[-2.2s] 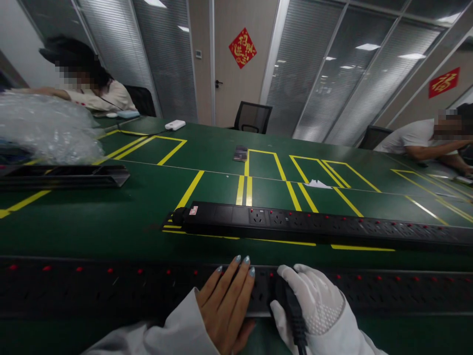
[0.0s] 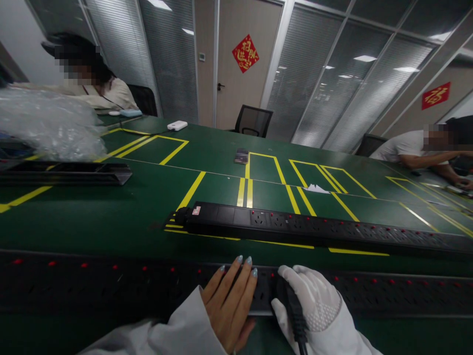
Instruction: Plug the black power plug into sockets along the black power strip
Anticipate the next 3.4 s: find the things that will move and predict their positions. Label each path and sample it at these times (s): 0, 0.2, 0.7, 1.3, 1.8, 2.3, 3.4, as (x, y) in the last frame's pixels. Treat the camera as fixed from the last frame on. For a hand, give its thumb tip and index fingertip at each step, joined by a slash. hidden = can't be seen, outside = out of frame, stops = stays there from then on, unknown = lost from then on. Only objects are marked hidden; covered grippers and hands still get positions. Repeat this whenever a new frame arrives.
black power plug with cord: (286, 294) (286, 293) (286, 293) (284, 295) (301, 280) (315, 293) (311, 292)
left hand: (256, 310)/(258, 275) (257, 309)/(258, 276) (257, 309)/(258, 276) (261, 316)/(257, 273) (282, 308)/(270, 266) (284, 311)/(270, 264) (298, 303)/(289, 267)
right hand: (281, 295)/(281, 269) (282, 294)/(282, 270) (280, 294)/(281, 268) (283, 295)/(277, 270) (298, 283)/(293, 263) (315, 287)/(305, 270) (314, 292)/(308, 269)

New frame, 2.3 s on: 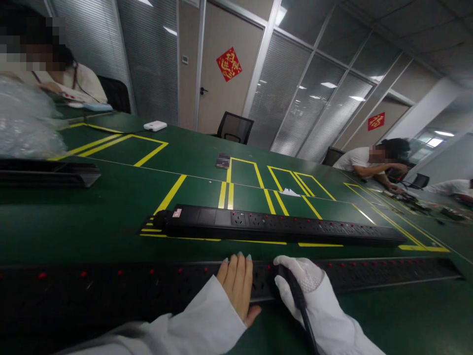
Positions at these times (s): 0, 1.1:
left hand: (259, 299)/(248, 259) (271, 291)/(265, 260)

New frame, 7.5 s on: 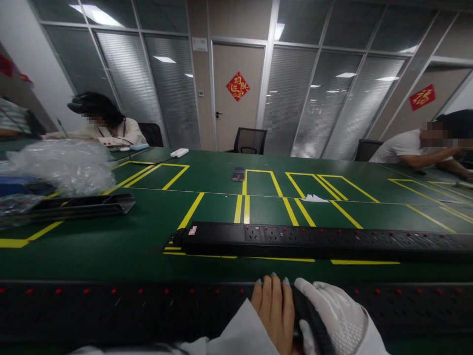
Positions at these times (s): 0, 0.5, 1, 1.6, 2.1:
left hand: (292, 326)/(286, 284) (281, 306)/(285, 284) (297, 321)/(286, 283) (294, 314)/(286, 283) (305, 337)/(287, 284)

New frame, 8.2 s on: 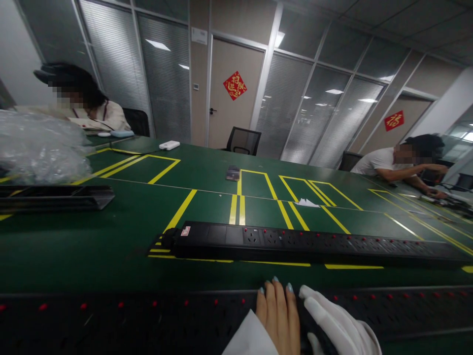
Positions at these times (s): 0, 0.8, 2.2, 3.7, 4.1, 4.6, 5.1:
black power plug with cord: (307, 319) (314, 321) (333, 320) (352, 309) (336, 312) (335, 319) (336, 322)
left hand: (291, 315)/(288, 289) (303, 339)/(287, 288) stops
right hand: (317, 329)/(307, 301) (311, 317)/(302, 286) (350, 323)/(338, 288) (361, 309)/(348, 281) (341, 316)/(329, 291) (337, 327)/(322, 304) (348, 321)/(336, 289)

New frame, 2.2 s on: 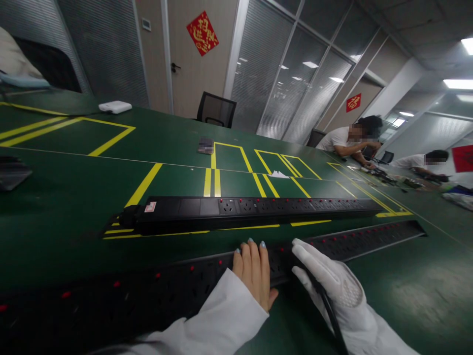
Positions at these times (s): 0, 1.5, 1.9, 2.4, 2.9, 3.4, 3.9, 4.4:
black power plug with cord: (298, 262) (312, 251) (299, 256) (298, 261) (300, 263) (300, 261) (311, 253) (310, 254)
right hand: (310, 262)/(305, 238) (319, 251)/(312, 231) (303, 258)/(296, 241) (299, 266)/(290, 252) (308, 260)/(302, 239) (313, 264)/(307, 246) (311, 259)/(308, 237) (313, 258)/(306, 237)

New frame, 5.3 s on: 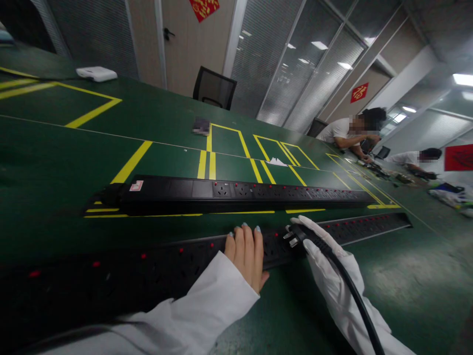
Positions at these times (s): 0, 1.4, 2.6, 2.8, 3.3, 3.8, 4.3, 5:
black power plug with cord: (301, 236) (293, 241) (276, 252) (276, 252) (230, 275) (231, 277) (229, 282) (230, 278)
left hand: (266, 261)/(257, 229) (267, 260)/(257, 229) (259, 272)/(250, 229) (234, 286)/(226, 239) (212, 263)/(211, 237) (206, 259)/(216, 241) (208, 259)/(218, 235) (204, 260)/(217, 232)
right hand: (305, 241)/(305, 218) (299, 247)/(293, 226) (301, 259)/(298, 223) (282, 273)/(284, 228) (242, 291)/(234, 250) (234, 248)/(225, 251) (237, 250)/(223, 251) (234, 254)/(219, 247)

